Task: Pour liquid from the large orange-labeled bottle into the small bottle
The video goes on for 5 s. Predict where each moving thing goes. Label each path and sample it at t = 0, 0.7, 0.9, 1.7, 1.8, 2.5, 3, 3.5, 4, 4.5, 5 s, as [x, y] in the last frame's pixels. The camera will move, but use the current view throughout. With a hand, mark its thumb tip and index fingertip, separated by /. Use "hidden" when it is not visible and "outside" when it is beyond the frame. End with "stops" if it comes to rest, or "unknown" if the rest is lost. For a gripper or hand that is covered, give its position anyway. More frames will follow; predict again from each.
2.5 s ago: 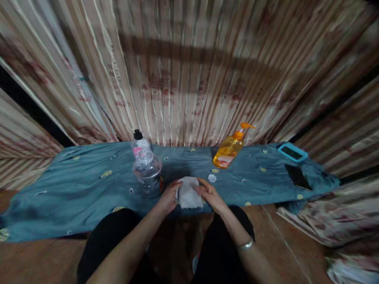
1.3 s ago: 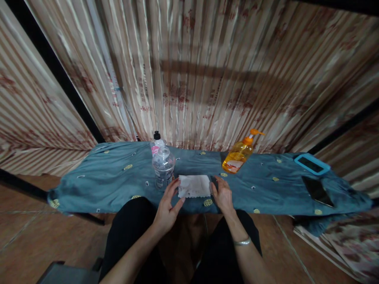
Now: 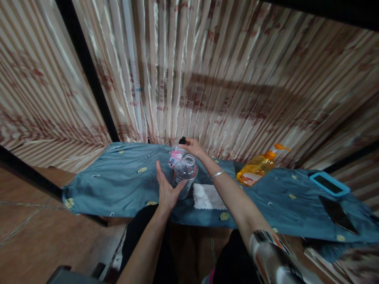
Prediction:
small clear bottle with pink label: [177, 156] [217, 185] stops
black bottle cap: [182, 141] [228, 167] [225, 168] [226, 171] [227, 172] [225, 171] [226, 171] [226, 171] [226, 172] [227, 171] [229, 169]
left hand: [186, 179]/[158, 161] [219, 202]/[206, 174] [223, 197]/[205, 168] [220, 195]/[209, 171] stops
right hand: [177, 141]/[178, 140] [223, 170]/[222, 167] [219, 172]/[218, 169] [221, 176]/[218, 169] [221, 179]/[220, 167] [223, 176]/[221, 170] [225, 177]/[222, 168] [224, 177]/[223, 166] [222, 177]/[223, 165] [222, 177]/[223, 165] [228, 174]/[224, 167]

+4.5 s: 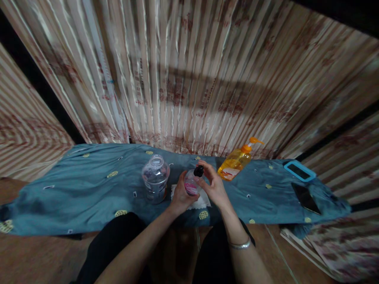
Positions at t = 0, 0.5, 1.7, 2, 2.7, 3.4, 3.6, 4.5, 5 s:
black bottle cap: [199, 171] [201, 169] [230, 195] hidden hidden [233, 205] [233, 205] hidden hidden
large orange-labeled bottle: [156, 179] [156, 179] [156, 179] [156, 179] [156, 179] [155, 179] [158, 187] [235, 218] [226, 213]
left hand: [198, 194]/[187, 172] [198, 195]/[188, 171] [201, 195]/[184, 169] [202, 196]/[180, 168] [167, 206]/[145, 181] [167, 185]/[150, 170] [170, 194]/[154, 177] [221, 217]/[204, 173] [195, 193]/[193, 168]
right hand: [195, 178]/[198, 165] [200, 174]/[198, 166] [226, 198]/[229, 194] [223, 192]/[225, 184] [219, 185]/[223, 176] [219, 196]/[221, 183] [213, 223]/[213, 206] [248, 245]/[229, 229] [242, 239]/[232, 226]

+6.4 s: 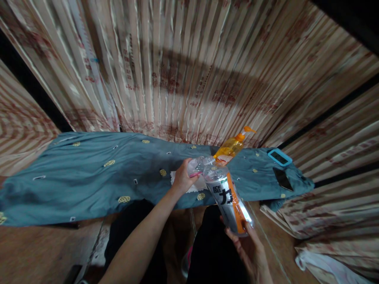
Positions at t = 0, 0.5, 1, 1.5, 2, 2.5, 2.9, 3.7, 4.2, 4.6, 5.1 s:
large orange-labeled bottle: [227, 200] [232, 201] [234, 203] [235, 205] [236, 205] [236, 205] [237, 205] [239, 206] [240, 204] stops
right hand: [244, 220]/[236, 212] [252, 233]/[247, 221] [256, 241]/[251, 223] [256, 244]/[249, 220] [257, 245]/[253, 223] [257, 246]/[254, 222] [258, 245]/[256, 221] [258, 243]/[260, 218] [259, 243]/[260, 219] [260, 242]/[261, 220] [263, 242]/[263, 220]

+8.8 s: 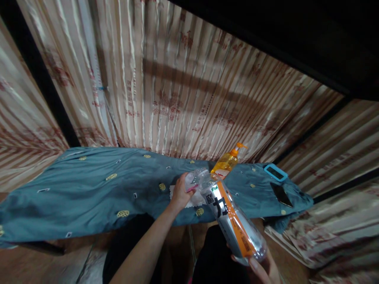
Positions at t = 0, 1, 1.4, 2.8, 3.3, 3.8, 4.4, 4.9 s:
left hand: [193, 190]/[190, 175] [193, 190]/[190, 176] [193, 190]/[190, 177] [193, 188]/[179, 165] [194, 187]/[175, 165] [194, 187]/[174, 165] [194, 188]/[176, 165] [195, 188]/[179, 165]

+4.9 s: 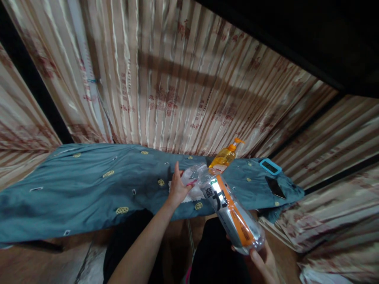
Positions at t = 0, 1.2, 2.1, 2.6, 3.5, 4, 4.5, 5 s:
left hand: [193, 183]/[177, 161] [192, 183]/[177, 160] [193, 183]/[177, 161] [192, 185]/[183, 166] [191, 184]/[187, 174] stops
right hand: [252, 244]/[248, 225] [250, 245]/[250, 223] [251, 245]/[251, 221] [250, 243]/[253, 221] stops

